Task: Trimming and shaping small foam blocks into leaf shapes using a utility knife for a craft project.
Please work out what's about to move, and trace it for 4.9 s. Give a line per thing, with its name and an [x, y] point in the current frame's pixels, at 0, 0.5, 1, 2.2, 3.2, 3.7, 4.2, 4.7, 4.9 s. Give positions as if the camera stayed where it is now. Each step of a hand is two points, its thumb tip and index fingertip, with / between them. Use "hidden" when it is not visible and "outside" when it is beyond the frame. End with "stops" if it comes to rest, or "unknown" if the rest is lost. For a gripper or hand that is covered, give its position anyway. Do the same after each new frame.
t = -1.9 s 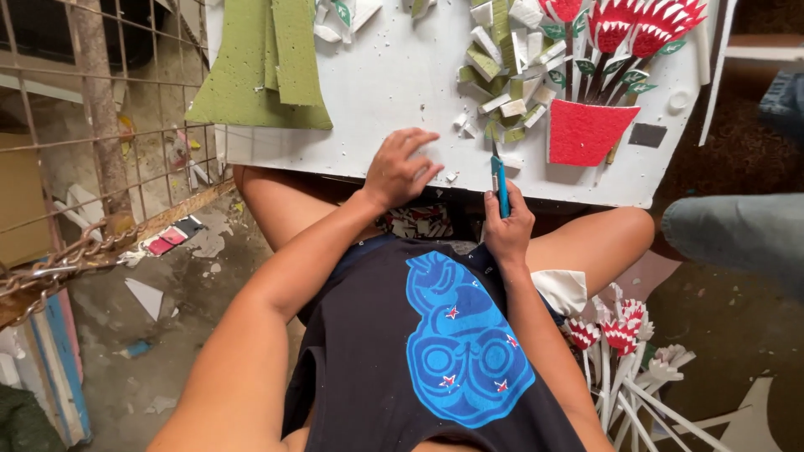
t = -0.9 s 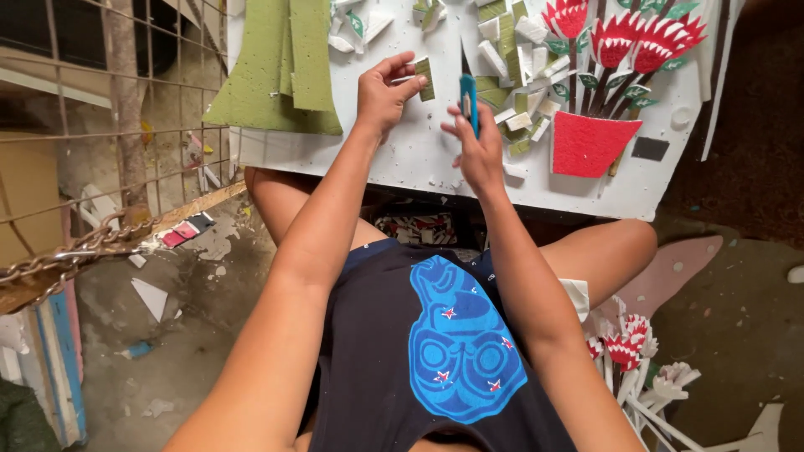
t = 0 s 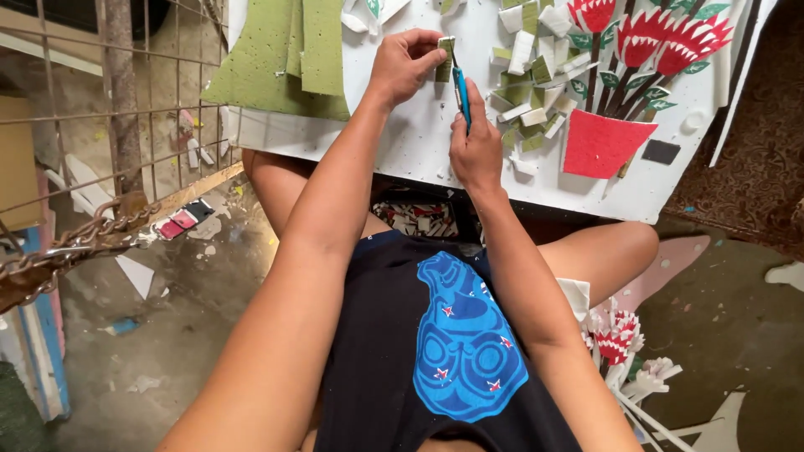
blue utility knife: [461, 93] [457, 93] [457, 93] [456, 73] [457, 76] [458, 91] stops
right hand: [461, 117]/[469, 79] [459, 124]/[464, 81] [460, 126]/[464, 80] [464, 111]/[462, 63] [466, 111]/[464, 63] [465, 119]/[464, 74] [463, 119]/[465, 79] [460, 119]/[462, 73] [459, 117]/[461, 72]

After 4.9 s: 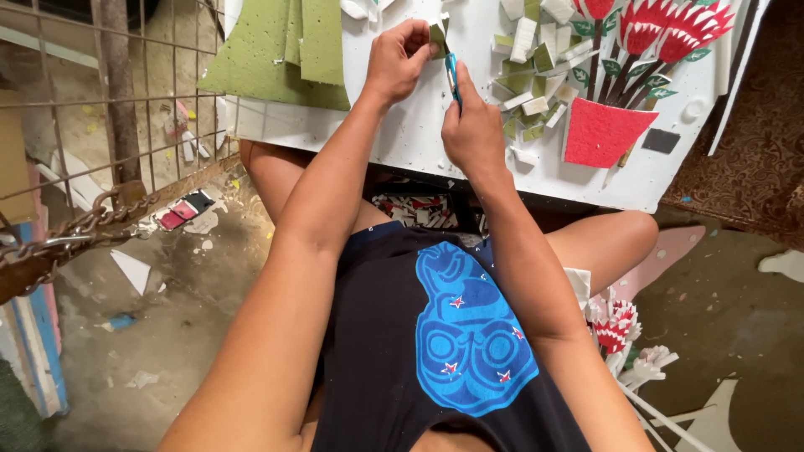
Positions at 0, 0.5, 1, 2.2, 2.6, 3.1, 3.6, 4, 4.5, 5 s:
blue utility knife: [452, 77] [449, 76] [449, 80] [459, 92] [456, 90] [462, 98] [464, 22] [482, 106] [458, 80] [448, 72]
left hand: [437, 45]/[440, 40] [435, 45]/[438, 39] [437, 49]/[436, 40] [431, 44]/[431, 31] [432, 46]/[432, 32] [433, 45]/[432, 29] [440, 51]/[445, 28] [435, 42]/[438, 22] stops
right hand: [459, 105]/[461, 60] [455, 101]/[456, 57] [455, 107]/[457, 63] [462, 106]/[466, 75] [457, 103]/[463, 71] [462, 111]/[470, 85] [440, 46]/[456, 33] [459, 122]/[472, 112] [455, 111]/[470, 69] [446, 101]/[460, 57]

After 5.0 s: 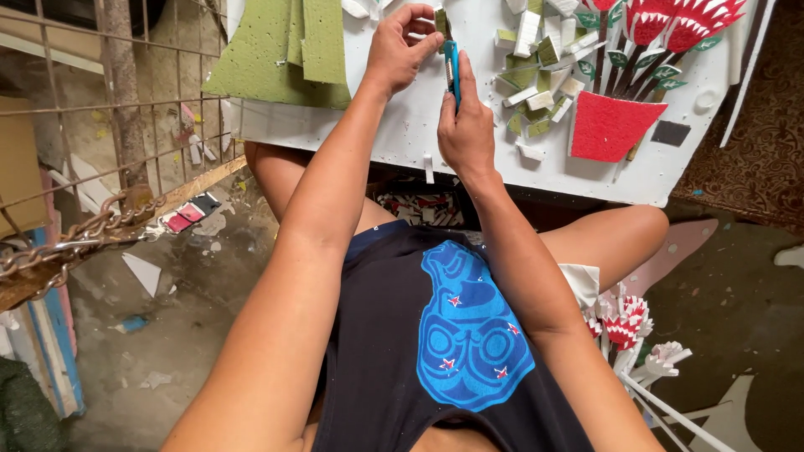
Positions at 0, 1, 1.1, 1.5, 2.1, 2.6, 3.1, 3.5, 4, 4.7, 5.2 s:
left hand: [444, 36]/[438, 19] [448, 40]/[443, 18] [449, 37]/[444, 18] [444, 37]/[439, 25] [444, 44]/[444, 35] [443, 41]/[438, 33] [441, 35]/[437, 36] [442, 39]/[440, 37] [441, 39]/[441, 34] [438, 43]/[442, 40] [438, 45]/[441, 44]
right hand: [451, 96]/[464, 51] [465, 77]/[480, 42] [462, 76]/[474, 45] [457, 79]/[461, 56] [456, 91]/[462, 60] [458, 80]/[459, 54] [457, 86]/[457, 59] [455, 83]/[456, 58] [451, 81]/[453, 54] [447, 86]/[450, 52] [445, 80]/[449, 47]

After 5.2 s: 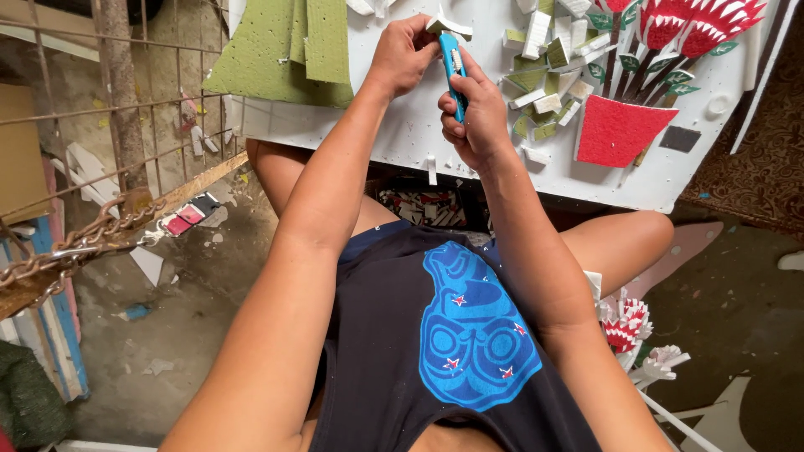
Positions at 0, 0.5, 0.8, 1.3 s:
left hand: [447, 42]/[450, 41] [441, 34]/[442, 23] [443, 28]/[440, 25] [440, 24]/[440, 19]
right hand: [454, 80]/[458, 45] [468, 80]/[471, 47] [466, 84]/[467, 52] [468, 105]/[475, 53]

